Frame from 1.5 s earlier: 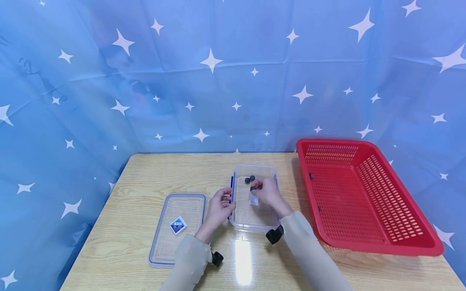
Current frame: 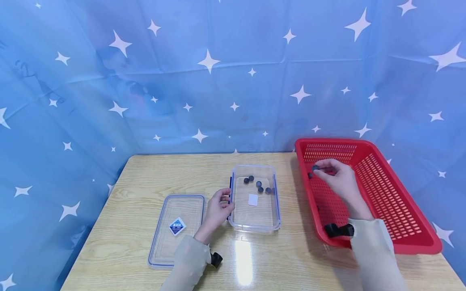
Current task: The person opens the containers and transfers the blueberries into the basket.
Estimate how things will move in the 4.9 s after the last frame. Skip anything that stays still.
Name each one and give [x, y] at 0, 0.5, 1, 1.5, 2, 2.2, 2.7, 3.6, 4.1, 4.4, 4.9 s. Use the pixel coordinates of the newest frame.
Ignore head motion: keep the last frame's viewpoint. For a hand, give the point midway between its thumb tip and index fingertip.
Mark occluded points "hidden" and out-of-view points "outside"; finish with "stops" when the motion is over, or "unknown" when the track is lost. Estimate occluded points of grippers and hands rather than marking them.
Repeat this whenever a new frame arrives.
blueberry: [315, 167] [340, 163] [345, 164] [327, 180] stops
right hand: [321, 168] [346, 164] [355, 163] [349, 161] [321, 159] [309, 159] [284, 164] [261, 180] [260, 183] stops

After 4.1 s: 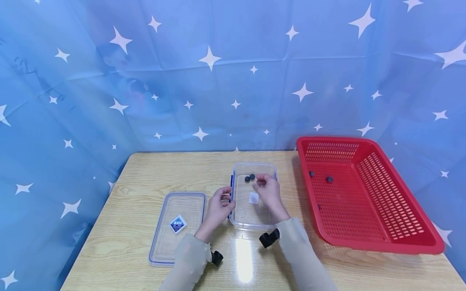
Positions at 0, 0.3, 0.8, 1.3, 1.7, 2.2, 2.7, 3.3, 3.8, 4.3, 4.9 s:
blueberry: hidden hidden hidden hidden hidden hidden [249, 190] [256, 179] [272, 174] [300, 166] [340, 160]
right hand: [261, 182] [262, 182] [262, 183] [261, 185] [260, 191] [260, 193] [255, 189] [263, 179] [279, 172] [307, 164] [347, 160]

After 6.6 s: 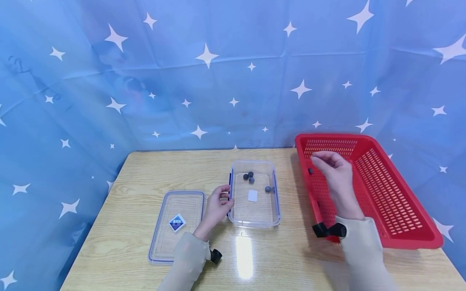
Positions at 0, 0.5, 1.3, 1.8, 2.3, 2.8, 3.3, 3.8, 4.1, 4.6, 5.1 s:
blueberry: [251, 180] [251, 180] [251, 180] [251, 180] [251, 180] [251, 181] [251, 181] [249, 178] [250, 172] [256, 162] [270, 158]
right hand: [320, 155] [280, 162] [258, 165] [255, 167] [255, 170] [256, 174] [257, 178] [255, 178] [256, 170] [263, 160] [278, 154]

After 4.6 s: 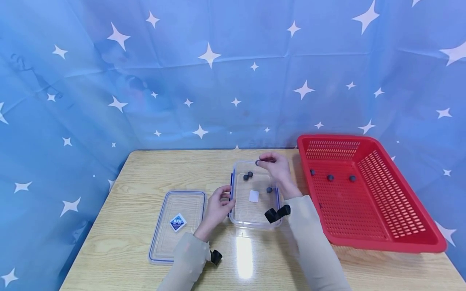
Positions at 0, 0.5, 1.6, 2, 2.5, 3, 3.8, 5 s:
blueberry: [258, 162] [272, 159] [328, 161] [349, 162] [359, 164] [333, 192] stops
right hand: [265, 160] [280, 154] [337, 158] [359, 158] [371, 161] [374, 162] [332, 155] [266, 172]

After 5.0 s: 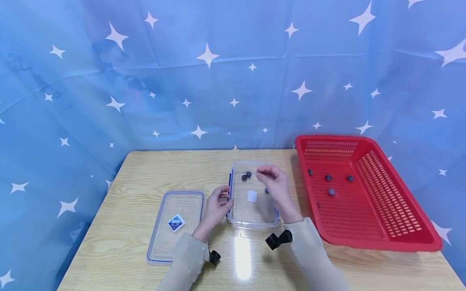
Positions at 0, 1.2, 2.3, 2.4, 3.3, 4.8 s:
blueberry: [244, 177] [244, 177] [237, 178] [237, 178] [237, 183] [246, 174]
right hand: [264, 172] [250, 173] [244, 178] [244, 179] [244, 185] [252, 176]

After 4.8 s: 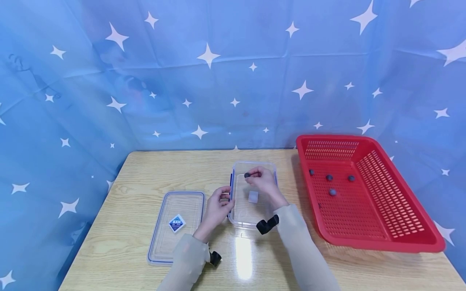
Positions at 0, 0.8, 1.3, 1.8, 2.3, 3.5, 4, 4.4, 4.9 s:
blueberry: [247, 175] [273, 164] [295, 164] [334, 173] [370, 174] [362, 183] [362, 183] hidden hidden
right hand: [253, 176] [280, 166] [302, 165] [339, 174] [375, 175] [393, 162] [376, 159] [346, 157] [309, 159]

